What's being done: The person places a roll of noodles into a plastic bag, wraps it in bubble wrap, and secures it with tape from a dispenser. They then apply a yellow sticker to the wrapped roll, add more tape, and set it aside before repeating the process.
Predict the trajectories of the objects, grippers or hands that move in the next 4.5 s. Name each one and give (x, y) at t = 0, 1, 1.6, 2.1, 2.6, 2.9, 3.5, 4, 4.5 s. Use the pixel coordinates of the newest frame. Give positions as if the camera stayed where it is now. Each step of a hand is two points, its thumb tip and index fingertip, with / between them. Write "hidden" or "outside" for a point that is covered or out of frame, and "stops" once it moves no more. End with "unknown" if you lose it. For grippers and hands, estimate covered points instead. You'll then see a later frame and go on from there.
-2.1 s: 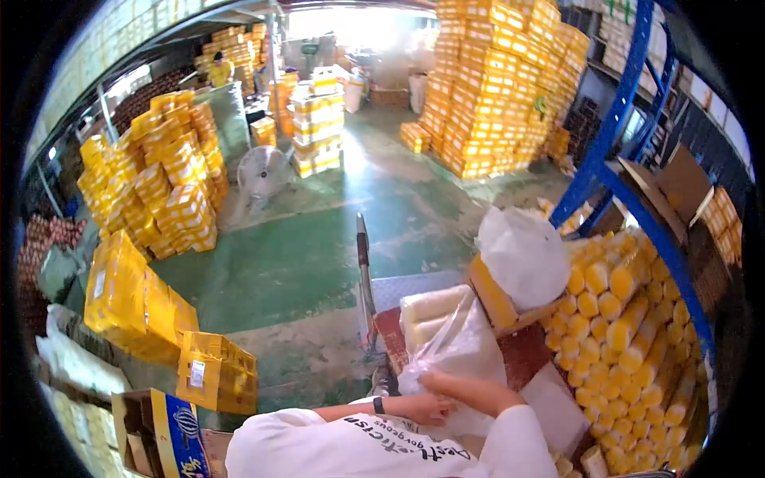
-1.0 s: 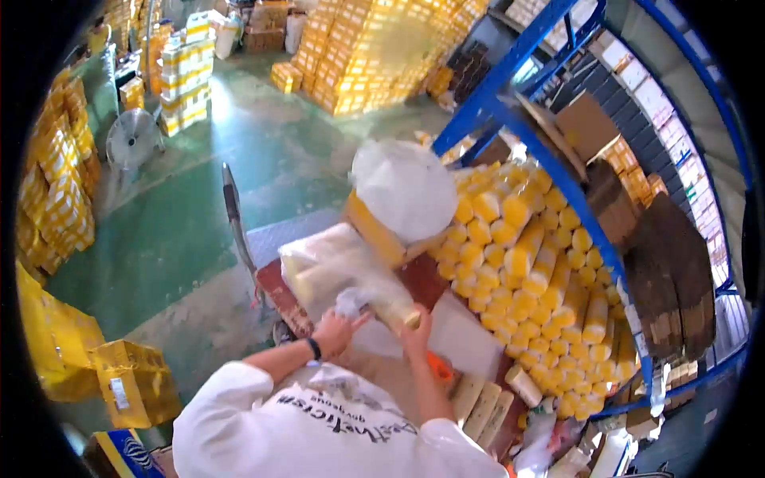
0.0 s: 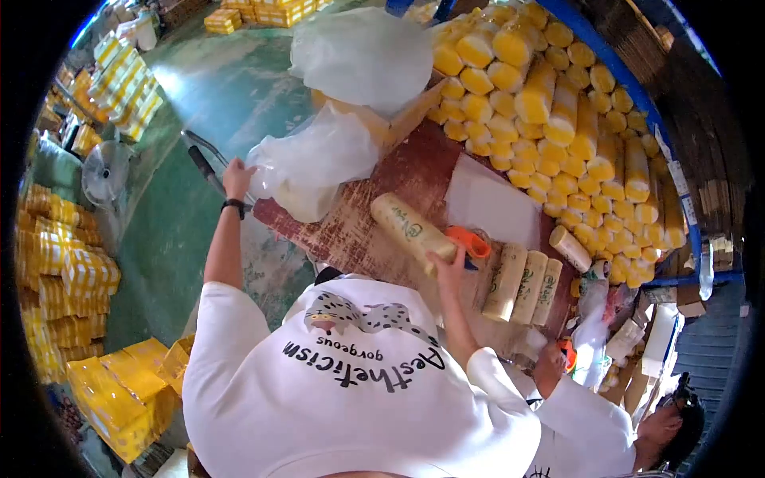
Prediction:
white plastic bag of noodle rolls: (313, 161) (323, 170) (326, 171) stops
bubble wrap pouch: (493, 203) (493, 203) (493, 203) (489, 194) (462, 192) (498, 225) (526, 248) (461, 272) (420, 227)
left hand: (254, 168)/(243, 170) (269, 188)/(261, 195) (296, 205)/(285, 213) (327, 233)/(316, 236) (384, 235)/(390, 224) (374, 239)/(378, 235) (363, 238)/(367, 237) (367, 246)/(372, 245) (345, 271)/(346, 259)
right hand: (436, 255)/(450, 241) (409, 242)/(411, 238) (467, 217)/(478, 214) (472, 193)/(471, 191) (425, 240)/(418, 229) (436, 243)/(456, 230) (504, 269)/(530, 275) (485, 236)/(481, 244) (393, 263)/(394, 281)

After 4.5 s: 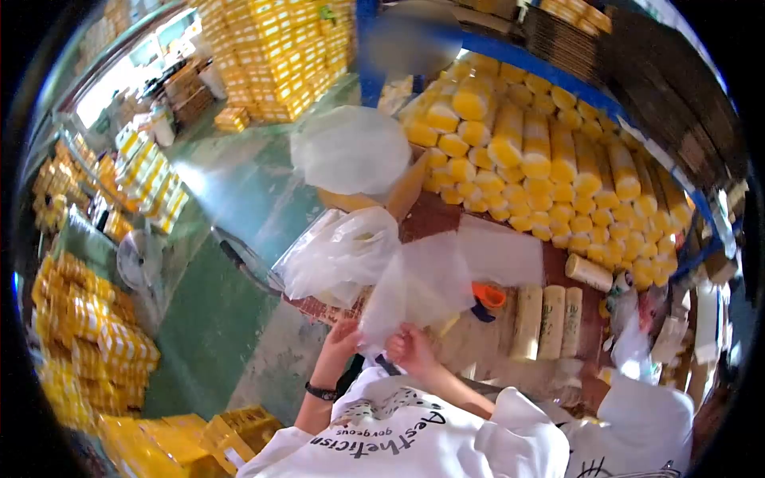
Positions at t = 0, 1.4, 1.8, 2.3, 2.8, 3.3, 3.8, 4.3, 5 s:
noodle roll with green lettering: (433, 314) (433, 314) (401, 316) (409, 384) (407, 416) (443, 393) (430, 349) (449, 336) (443, 355)
bubble wrap pouch: (416, 287) (413, 343) (285, 373) (213, 357) (373, 424) (382, 385) (386, 320) (444, 316) (442, 347)
left hand: (358, 332)/(359, 324) (378, 354)/(373, 353) (249, 381)/(246, 395) (210, 375)/(209, 376) (383, 388)/(386, 381) (359, 357)/(360, 358) (384, 295)/(386, 292) (413, 290)/(413, 290) (423, 344)/(425, 344)
right hand: (402, 323)/(404, 337) (417, 294)/(433, 268) (392, 318)/(402, 304) (431, 369)/(394, 376) (438, 400)/(392, 407) (466, 374)/(423, 388) (449, 339)/(426, 322) (456, 282)/(450, 282) (467, 329)/(460, 332)

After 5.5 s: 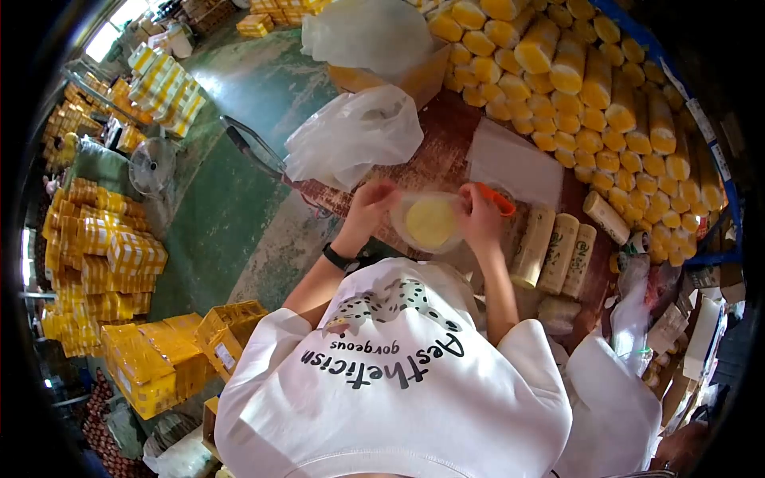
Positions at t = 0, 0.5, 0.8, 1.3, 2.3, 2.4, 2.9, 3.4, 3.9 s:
noodle roll with green lettering: (429, 222) (432, 203) (428, 200) (424, 197) (414, 185) (414, 181) (406, 181) (426, 217) (449, 237)
bubble wrap pouch: (429, 222) (435, 203) (428, 201) (424, 194) (414, 188) (415, 183) (406, 181) (426, 217) (449, 233)
left hand: (395, 194)/(397, 191) (421, 233)/(415, 206) (406, 231)/(399, 213) (403, 236)/(404, 231) (412, 216)/(411, 210) (409, 211)/(410, 205) (404, 215)/(395, 199) (377, 233)/(377, 229) (404, 225)/(409, 210)
right hand: (454, 204)/(463, 190) (462, 171)/(466, 178) (464, 168)/(470, 169) (458, 191)/(441, 172) (441, 213)/(426, 186) (430, 215)/(408, 193) (415, 193)/(419, 189) (455, 187)/(457, 189) (491, 230)/(497, 216)

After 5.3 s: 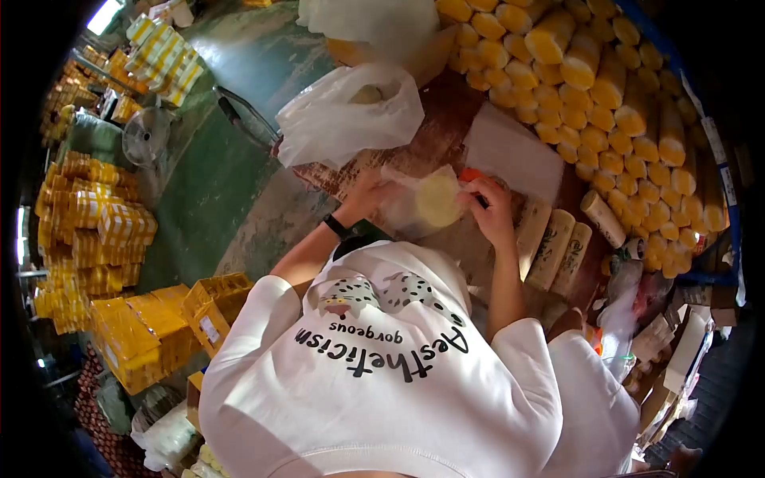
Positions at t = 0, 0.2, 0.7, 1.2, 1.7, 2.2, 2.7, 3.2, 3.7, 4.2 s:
noodle roll with green lettering: (435, 202) (441, 205) (407, 217) (407, 221) (415, 214) (403, 210) (402, 216) (399, 214) (418, 204) (405, 182)
bubble wrap pouch: (424, 201) (429, 204) (403, 215) (404, 220) (418, 214) (403, 210) (402, 216) (399, 214) (418, 204) (405, 182)
left hand: (396, 188)/(405, 181) (393, 194)/(400, 190) (409, 210)/(415, 201) (355, 220)/(353, 215) (372, 217)/(380, 209) (375, 211)/(372, 205) (371, 209)/(371, 209) (354, 187)/(347, 183) (405, 193)/(427, 182) (425, 193)/(442, 174)
right hand: (463, 199)/(465, 192) (478, 209)/(481, 207) (424, 215)/(429, 206) (452, 207)/(445, 199) (480, 224)/(476, 213) (431, 209)/(427, 202) (427, 204)/(429, 204) (427, 198)/(442, 198) (444, 206)/(451, 215) (418, 225)/(423, 219)

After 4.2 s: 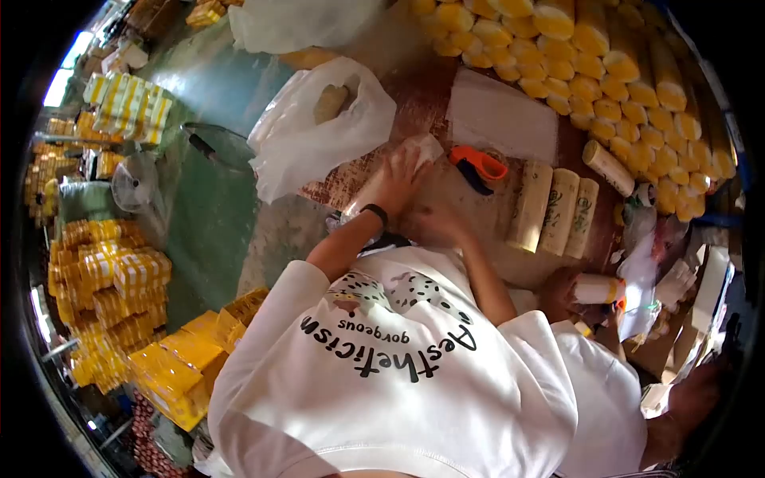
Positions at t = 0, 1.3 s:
noodle roll with green lettering: (392, 179) (367, 200)
bubble wrap pouch: (392, 179) (367, 200)
orange and blue tape dispenser: (478, 168) (405, 222)
left hand: (415, 185)/(429, 163) (356, 195)/(373, 196)
right hand: (414, 221)/(419, 212) (416, 240)/(423, 214)

